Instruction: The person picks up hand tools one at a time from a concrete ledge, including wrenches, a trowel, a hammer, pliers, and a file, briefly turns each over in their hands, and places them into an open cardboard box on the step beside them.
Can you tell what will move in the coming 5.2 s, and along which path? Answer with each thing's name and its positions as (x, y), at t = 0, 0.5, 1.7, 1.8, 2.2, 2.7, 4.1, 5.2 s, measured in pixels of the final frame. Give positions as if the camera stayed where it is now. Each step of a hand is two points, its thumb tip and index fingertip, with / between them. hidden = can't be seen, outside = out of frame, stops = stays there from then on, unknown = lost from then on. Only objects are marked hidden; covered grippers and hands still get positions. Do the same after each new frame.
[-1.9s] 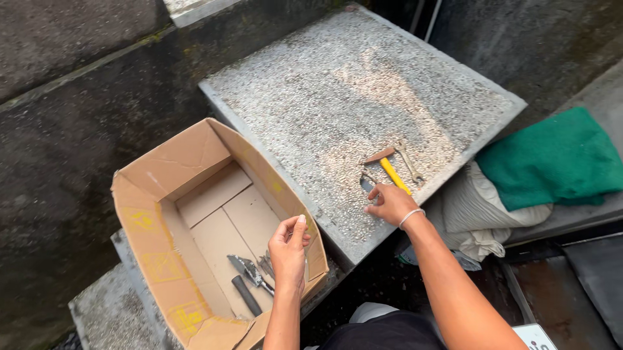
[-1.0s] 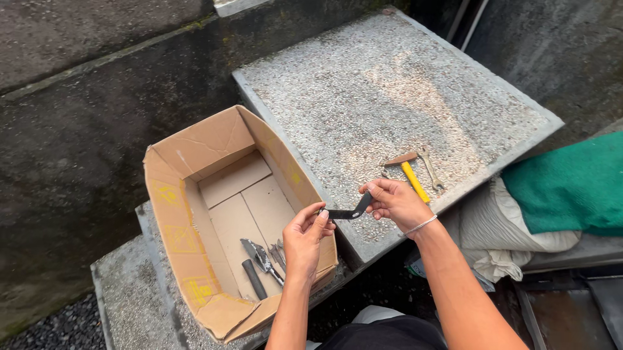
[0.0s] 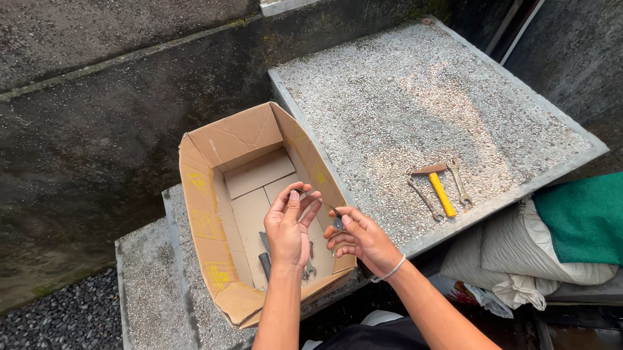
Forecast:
black bent metal bracket: (327, 206) (303, 225) (292, 246) stops
dark slim open-end wrench: (424, 200) (424, 200) (424, 200) (424, 200) (424, 200) (423, 191) (379, 198) (335, 202)
left hand: (293, 193)/(301, 185) (291, 199)/(293, 187) (209, 283)/(210, 277) (212, 281)/(214, 275) (277, 243)/(279, 238) (360, 201)/(362, 200) (365, 205)/(368, 209) (320, 193)/(324, 192)
right hand: (345, 220)/(333, 219) (322, 238)/(318, 233) (288, 260)/(288, 258) (289, 263)/(288, 261) (291, 219)/(286, 214) (422, 198)/(431, 191) (396, 181)/(380, 188) (361, 207)/(349, 202)

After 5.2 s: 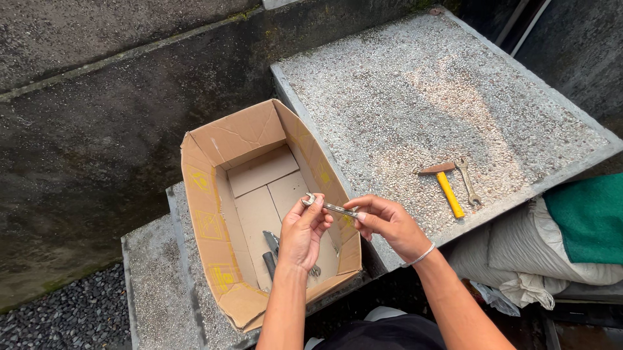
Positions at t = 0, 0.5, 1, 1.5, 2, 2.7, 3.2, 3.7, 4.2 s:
dark slim open-end wrench: (333, 207) (310, 211) (291, 216) (309, 241) (307, 252) stops
yellow-handled hammer: (447, 188) (447, 188) (447, 188) (447, 188) (447, 188) (447, 188) (444, 178) (400, 176) (385, 168)
left hand: (316, 201)/(320, 199) (296, 196)/(294, 198) (283, 213)/(266, 205) (260, 254)/(257, 251) (266, 254)/(265, 251) (356, 197)/(358, 196) (398, 193)/(399, 192) (399, 188)/(405, 191) (387, 191)/(388, 186)
right hand: (359, 217)/(347, 210) (322, 229)/(319, 213) (297, 231)/(295, 227) (301, 244)/(304, 248) (291, 253)/(299, 254) (434, 185)/(445, 173) (442, 180)/(456, 180) (408, 168)/(397, 171) (385, 168)/(384, 162)

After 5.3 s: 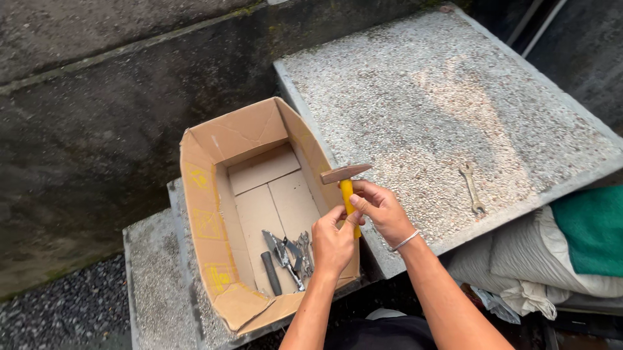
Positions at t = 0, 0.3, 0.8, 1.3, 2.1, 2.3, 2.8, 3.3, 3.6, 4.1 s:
yellow-handled hammer: (348, 193) (295, 200) (291, 241) (302, 248) (307, 249) stops
brassy open-end wrench: (472, 190) (472, 190) (472, 190) (472, 190) (472, 190) (472, 190) (475, 183) (466, 188) (433, 180) (326, 200)
left hand: (358, 211)/(358, 213) (302, 225)/(294, 212) (249, 266)/(244, 257) (256, 263)/(253, 256) (269, 260)/(268, 257) (277, 247)/(278, 244) (346, 204)/(347, 200) (361, 201)/(363, 200) (362, 205)/(362, 203) (332, 194)/(323, 197)
right hand: (351, 198)/(343, 190) (295, 199)/(291, 194) (283, 234)/(287, 239) (296, 243)/(303, 247) (293, 207)/(288, 204) (361, 162)/(353, 166) (467, 196)/(484, 186) (468, 199)/(481, 189) (438, 189)/(432, 182) (331, 219)/(330, 207)

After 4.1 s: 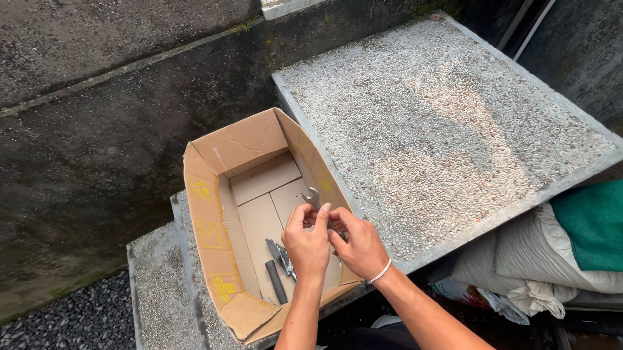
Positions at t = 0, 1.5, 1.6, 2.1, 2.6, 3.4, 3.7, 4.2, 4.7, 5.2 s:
brassy open-end wrench: (322, 211) (290, 241) (284, 253) (272, 264) (288, 261) (277, 247) (285, 231) (305, 240) (321, 260) (321, 260)
black rubber grip tube: (276, 282) (276, 282) (276, 282) (276, 282) (276, 282) (276, 282) (276, 282) (276, 282) (276, 282) (262, 258)
left hand: (326, 206)/(318, 209) (279, 248)/(306, 255) (276, 245)/(292, 247) (273, 250)/(271, 230) (299, 293)/(287, 254) (254, 251)/(236, 234) (248, 269)/(246, 264) (241, 274)/(245, 271) (222, 274)/(238, 269) (217, 277)/(233, 271)
right hand: (327, 230)/(325, 219) (299, 226)/(297, 212) (297, 247)/(295, 236) (310, 252)/(295, 255) (312, 216)/(311, 203) (293, 252)/(293, 247) (293, 234)/(294, 235) (310, 247)/(314, 249) (258, 253)/(259, 242) (252, 275)/(256, 271)

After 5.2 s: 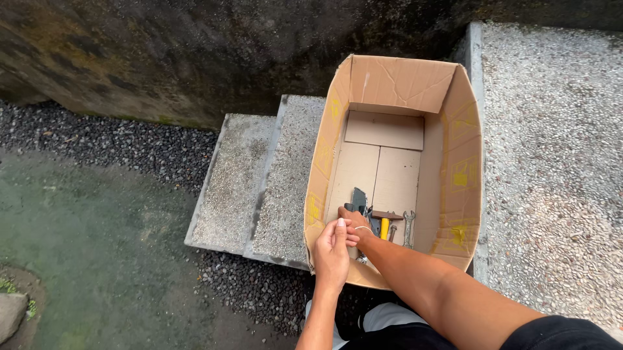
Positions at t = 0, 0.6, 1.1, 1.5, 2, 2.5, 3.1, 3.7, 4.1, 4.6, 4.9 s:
black rubber grip tube: (348, 210) (378, 195) (407, 206) (426, 214) (430, 208) (438, 203) (454, 216) (533, 267) stops
left hand: (341, 222)/(353, 224) (354, 211)/(357, 211) (405, 180)/(404, 168) (449, 202)/(437, 186) (449, 192)/(451, 181) (451, 191)/(450, 178) (492, 230)/(496, 210) (526, 250)/(525, 234) (483, 229)/(484, 222) (357, 208)/(359, 202) (340, 222)/(341, 216)
right hand: (339, 223)/(342, 221) (378, 208)/(399, 170) (436, 243)/(433, 227) (420, 252)/(438, 230) (437, 249)/(432, 233) (449, 243)/(458, 218) (461, 244)/(467, 224) (542, 297)/(568, 297) (544, 297)/(567, 303) (388, 222)/(392, 213) (351, 228)/(369, 230)

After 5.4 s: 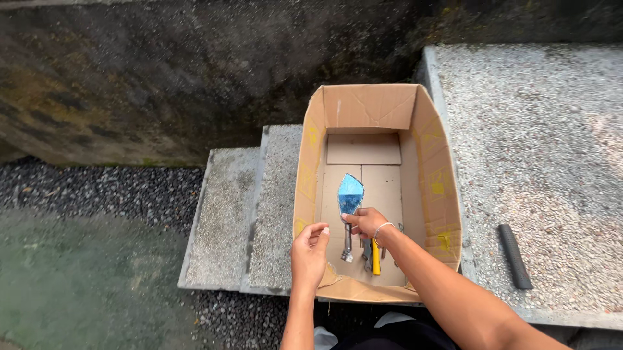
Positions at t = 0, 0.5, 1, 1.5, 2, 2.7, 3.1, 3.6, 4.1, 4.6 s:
motorcycle side mirror: (350, 199) (394, 178) (417, 199) (420, 202) (433, 212) (469, 205) (566, 225) (554, 236) (553, 233) (554, 239)
left hand: (326, 230)/(327, 226) (381, 235)/(382, 226) (398, 247)/(412, 244) (417, 256)/(423, 245) (428, 268)/(425, 248) (463, 285)/(460, 274) (502, 309)/(498, 281) (482, 297)/(473, 280) (457, 281)/(452, 272) (372, 246)/(373, 244)
right hand: (343, 215)/(347, 223) (383, 206)/(379, 207) (418, 233)/(397, 214) (407, 232)/(426, 220) (426, 239)/(427, 216) (463, 237)/(464, 212) (563, 250)/(563, 237) (558, 253)/(571, 251) (556, 252)/(566, 248) (467, 219)/(474, 203)

